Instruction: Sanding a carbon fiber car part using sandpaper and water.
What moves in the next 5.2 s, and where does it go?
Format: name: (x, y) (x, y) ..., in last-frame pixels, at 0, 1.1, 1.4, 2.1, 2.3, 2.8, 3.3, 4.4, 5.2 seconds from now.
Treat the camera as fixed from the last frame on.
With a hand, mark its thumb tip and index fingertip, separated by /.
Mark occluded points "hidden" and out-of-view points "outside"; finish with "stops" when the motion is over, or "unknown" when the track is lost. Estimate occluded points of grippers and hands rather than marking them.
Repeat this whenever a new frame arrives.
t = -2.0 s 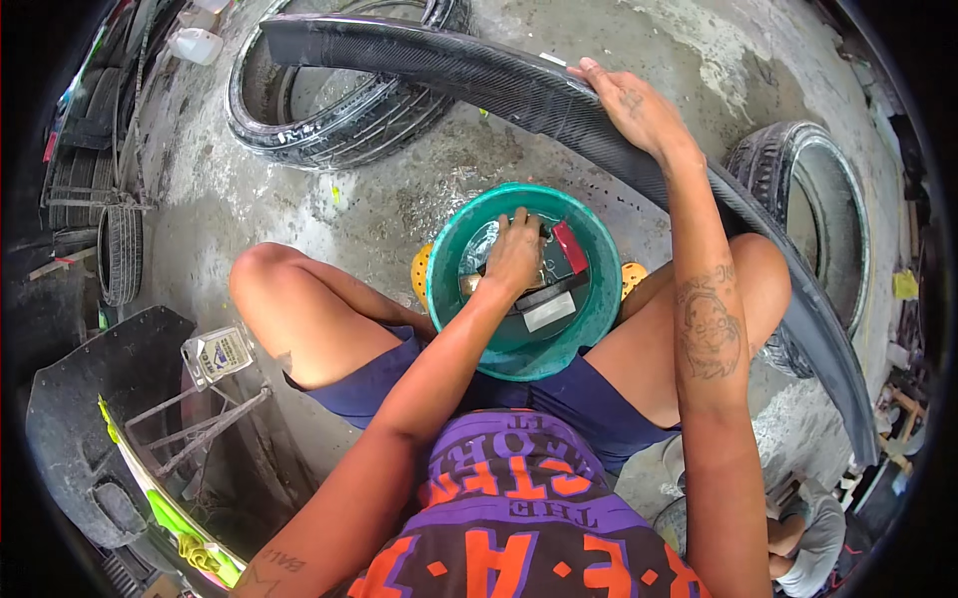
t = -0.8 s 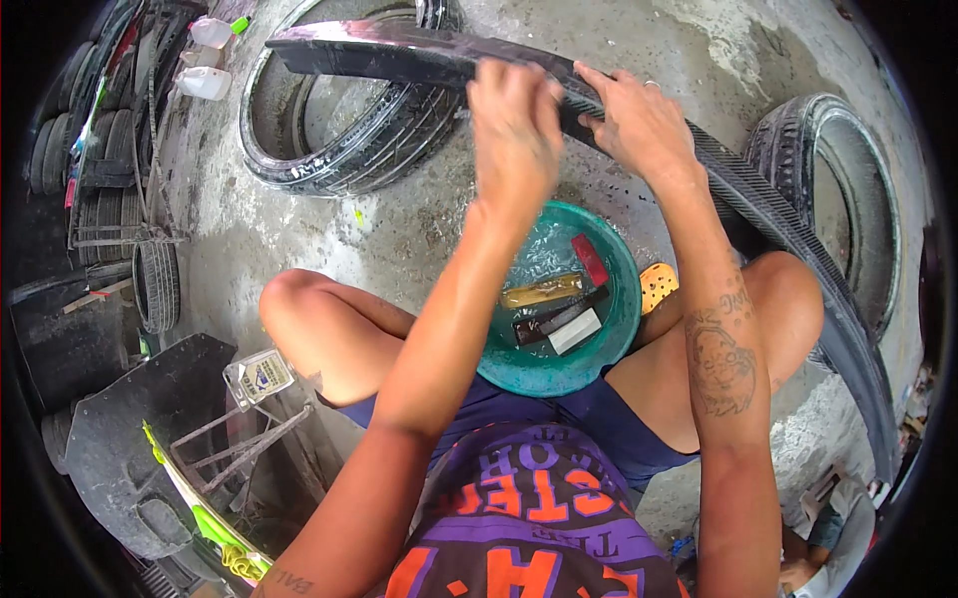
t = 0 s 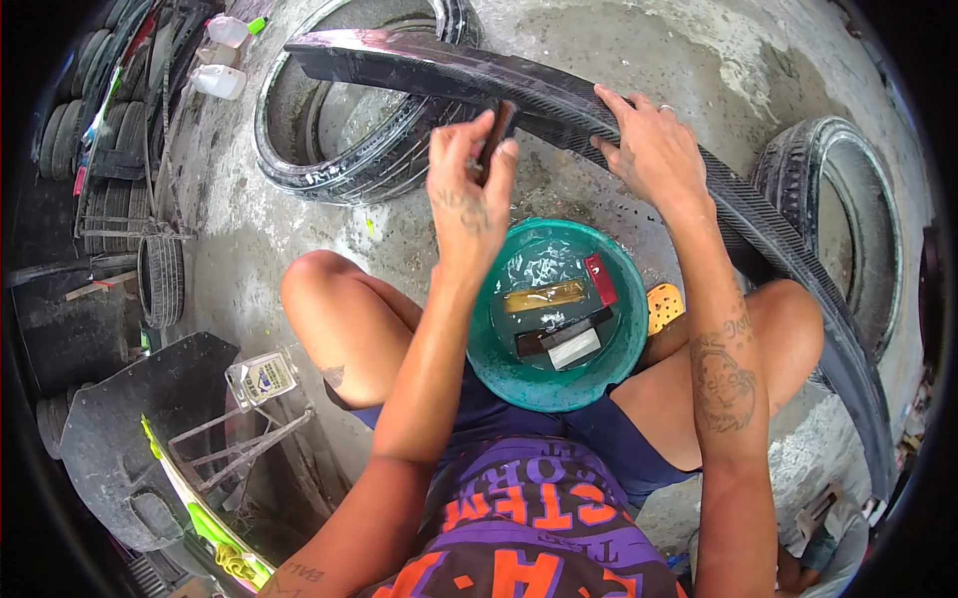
long curved carbon fiber spoiler: (659, 152) (657, 171) (647, 164) (654, 165) (654, 163) (658, 161) (673, 175) (665, 166) (662, 161)
dark sandpaper-wrapped sanding block: (495, 136) (500, 183) (502, 131) (542, 126) (539, 116) (537, 131) (551, 153) (541, 142) (562, 177)
left hand: (509, 144)/(490, 118) (510, 192)/(502, 169) (515, 141)/(505, 118) (554, 132)/(544, 116) (554, 129)/(544, 112) (553, 136)/(550, 124) (552, 146)/(550, 134) (557, 142)/(555, 128) (557, 182)/(556, 163)
right hand: (606, 140)/(602, 89) (613, 166)/(611, 97) (599, 168)/(623, 93) (599, 162)/(619, 97) (599, 156)/(621, 97) (600, 155)/(615, 88) (591, 154)/(616, 101) (596, 155)/(616, 91) (600, 158)/(615, 88)

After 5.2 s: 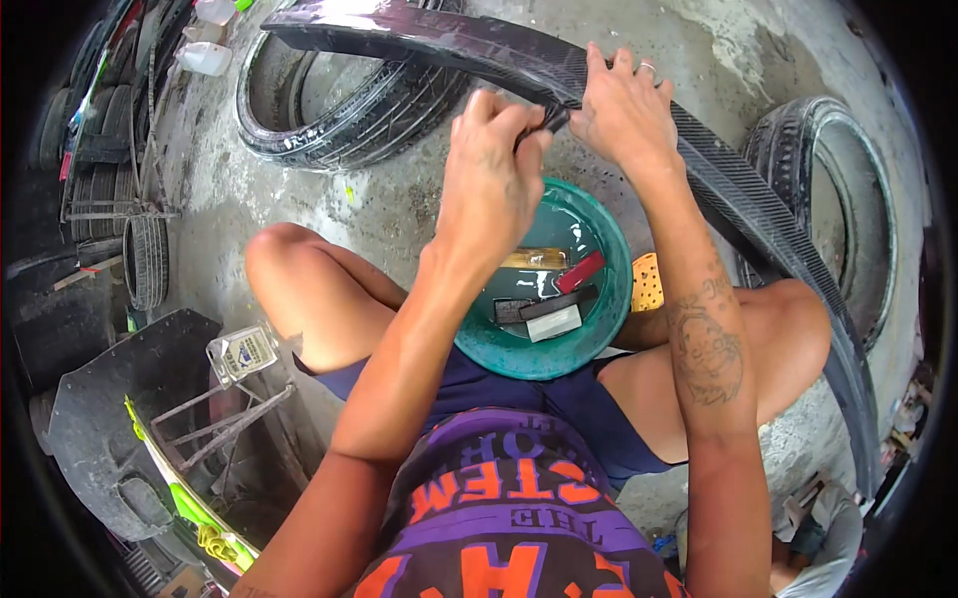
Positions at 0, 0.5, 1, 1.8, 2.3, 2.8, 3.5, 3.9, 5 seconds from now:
dark sandpaper-wrapped sanding block: (539, 127) (523, 93) (539, 97) (522, 86) (508, 58) (514, 64) (487, 50) (533, 240) (485, 54)
left hand: (534, 132)/(533, 112) (532, 90)/(532, 80) (535, 82)/(534, 75) (531, 86)/(531, 74) (531, 74)/(530, 63) (544, 84)/(540, 61) (504, 64)/(493, 48) (548, 247)/(542, 230) (516, 68)/(513, 55)
right hand: (582, 115)/(598, 46) (584, 117)/(598, 47) (586, 114)/(598, 43) (582, 114)/(603, 49) (582, 115)/(603, 48) (590, 116)/(603, 45) (590, 115)/(604, 44) (549, 104)/(601, 48) (596, 117)/(594, 44)

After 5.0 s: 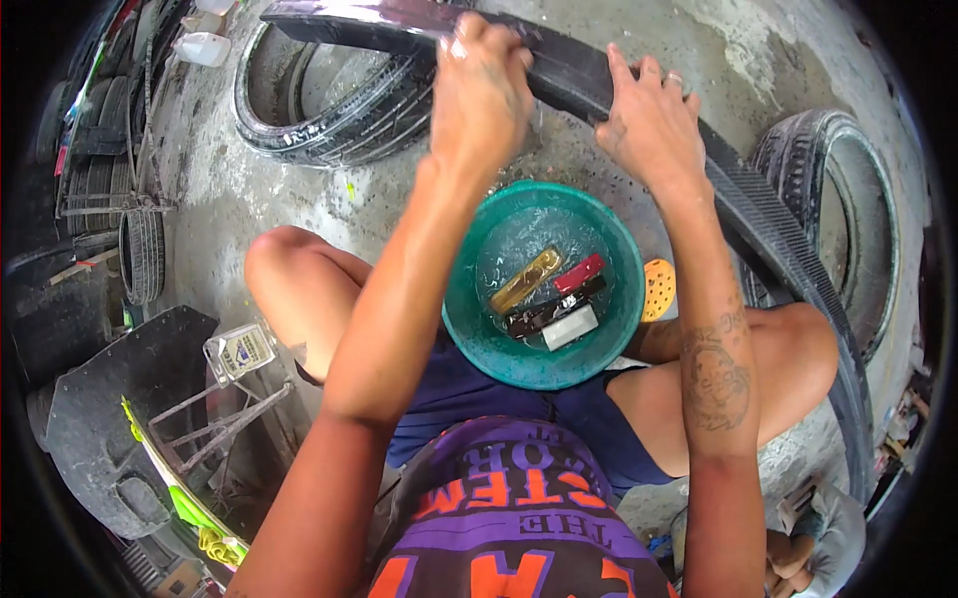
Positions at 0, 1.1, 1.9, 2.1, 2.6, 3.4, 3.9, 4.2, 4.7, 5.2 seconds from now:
long curved carbon fiber spoiler: (650, 121) (606, 90) (601, 81) (601, 77) (641, 116) (656, 130) (671, 131) (665, 128) stops
dark sandpaper-wrapped sanding block: (506, 54) (260, 103) (288, 152) (286, 160) (407, 81) (538, 94) (556, 103) (549, 101) (552, 99) (545, 91)
left hand: (538, 70)/(535, 57) (285, 111)/(262, 89) (290, 147)/(280, 144) (271, 140)/(276, 136) (421, 87)/(412, 65) (532, 93)/(538, 79) (541, 98)/(543, 80) (543, 102)/(544, 88) stops
right hand: (614, 124)/(616, 47) (635, 120)/(621, 45) (654, 119)/(635, 46) (650, 118)/(635, 46) (621, 129)/(617, 51) (600, 128)/(613, 53) stops

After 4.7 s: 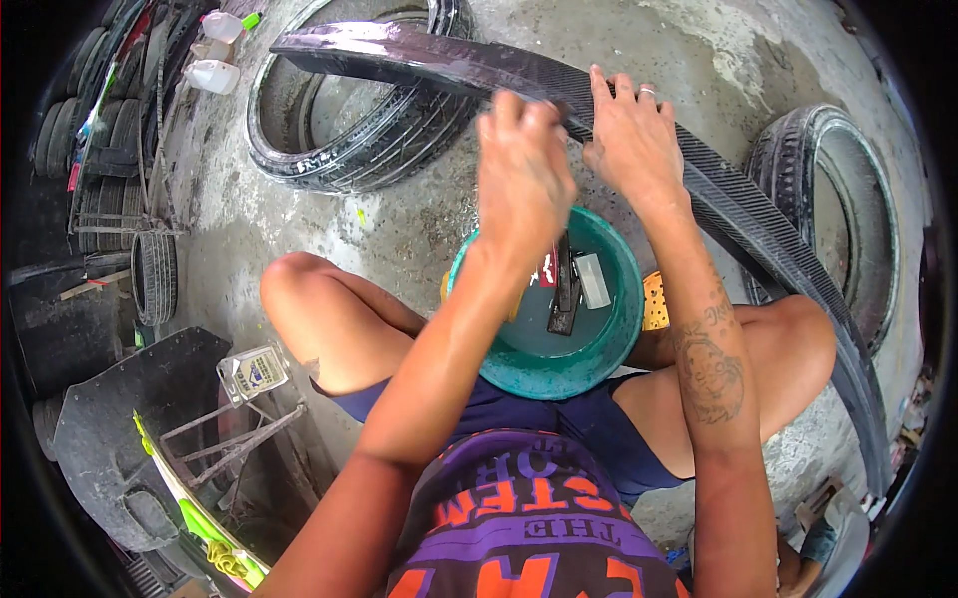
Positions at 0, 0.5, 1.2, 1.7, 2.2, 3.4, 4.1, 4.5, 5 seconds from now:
long curved carbon fiber spoiler: (653, 139) (650, 138) (629, 127) (617, 125) (629, 129) (640, 138) stops
dark sandpaper-wrapped sanding block: (543, 121) (536, 114) (469, 70) (474, 67) (475, 67) (536, 120) (531, 75) (565, 125) (537, 95)
left hand: (539, 121)/(540, 105) (540, 122)/(542, 111) (468, 76)/(463, 66) (479, 75)/(471, 61) (477, 76)/(471, 60) (531, 107)/(531, 93) (540, 98)/(540, 79) (561, 110)/(564, 91) (553, 101)/(551, 82)
right hand: (601, 142)/(601, 69) (597, 140)/(601, 70) (592, 137)/(586, 65) (596, 159)/(532, 89) (610, 156)/(538, 95) (631, 148)/(576, 79) stops

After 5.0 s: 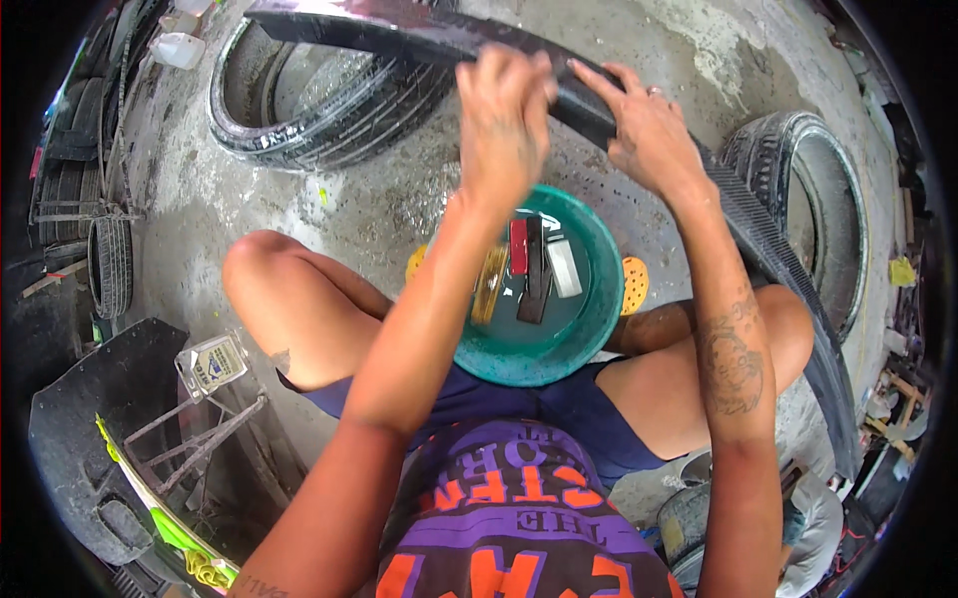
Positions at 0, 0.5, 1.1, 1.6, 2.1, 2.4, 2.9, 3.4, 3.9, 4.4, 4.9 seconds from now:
long curved carbon fiber spoiler: (632, 127) (626, 117) (613, 118) (624, 119) (619, 123) (607, 118) (607, 117) (607, 117) (620, 127) (629, 127) (628, 127)
dark sandpaper-wrapped sanding block: (534, 75) (523, 230) (494, 90) (546, 103) (509, 34) (486, 164) (470, 186) (497, 58) (527, 65) (545, 92) (544, 95)
left hand: (551, 83)/(551, 63) (519, 225)/(523, 212) (507, 101)/(502, 79) (547, 80)/(550, 64) (515, 42)/(506, 27) (508, 151)/(470, 67) (507, 160)/(510, 72) (512, 70)/(503, 51) (542, 71)/(542, 56) (552, 84)/(548, 71) (559, 84)/(557, 69)

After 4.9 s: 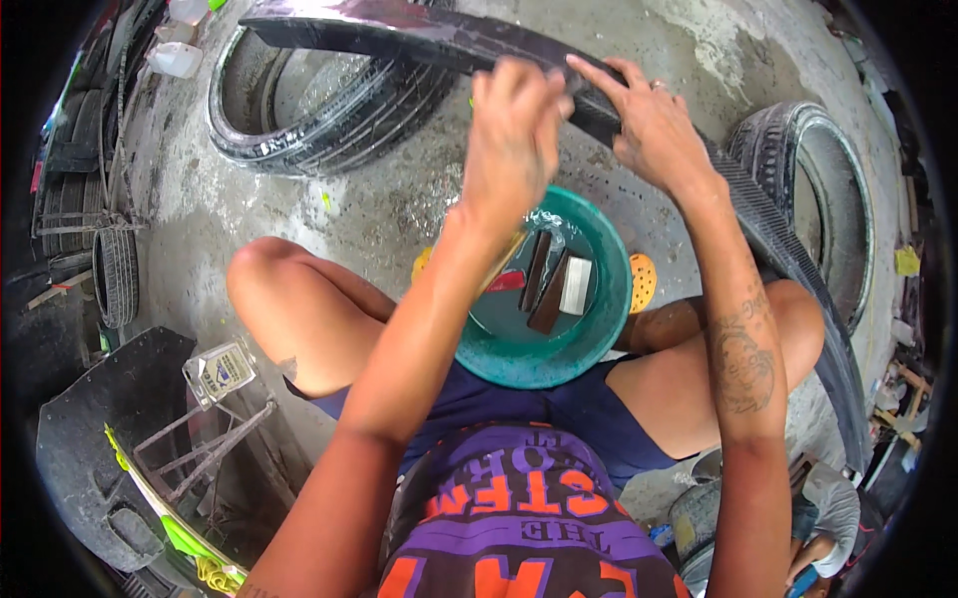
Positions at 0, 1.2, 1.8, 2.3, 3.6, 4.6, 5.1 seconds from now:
long curved carbon fiber spoiler: (632, 123) (602, 107) (591, 99) (595, 99) (625, 113) (608, 109) (597, 104)
dark sandpaper-wrapped sanding block: (545, 93) (469, 26) (469, 24) (469, 24) (519, 66) (469, 34) (477, 32)
left hand: (561, 80)/(558, 65) (478, 31)/(467, 19) (479, 27)/(469, 18) (480, 26)/(470, 15) (528, 72)/(523, 55) (477, 35)/(465, 28) (485, 40)/(475, 30)
right hand: (628, 126)/(573, 58) (578, 122)/(522, 55) (596, 122)/(518, 61) (626, 122)/(538, 74) (621, 122)/(567, 59) (621, 118)/(570, 56) (516, 65)/(538, 36)

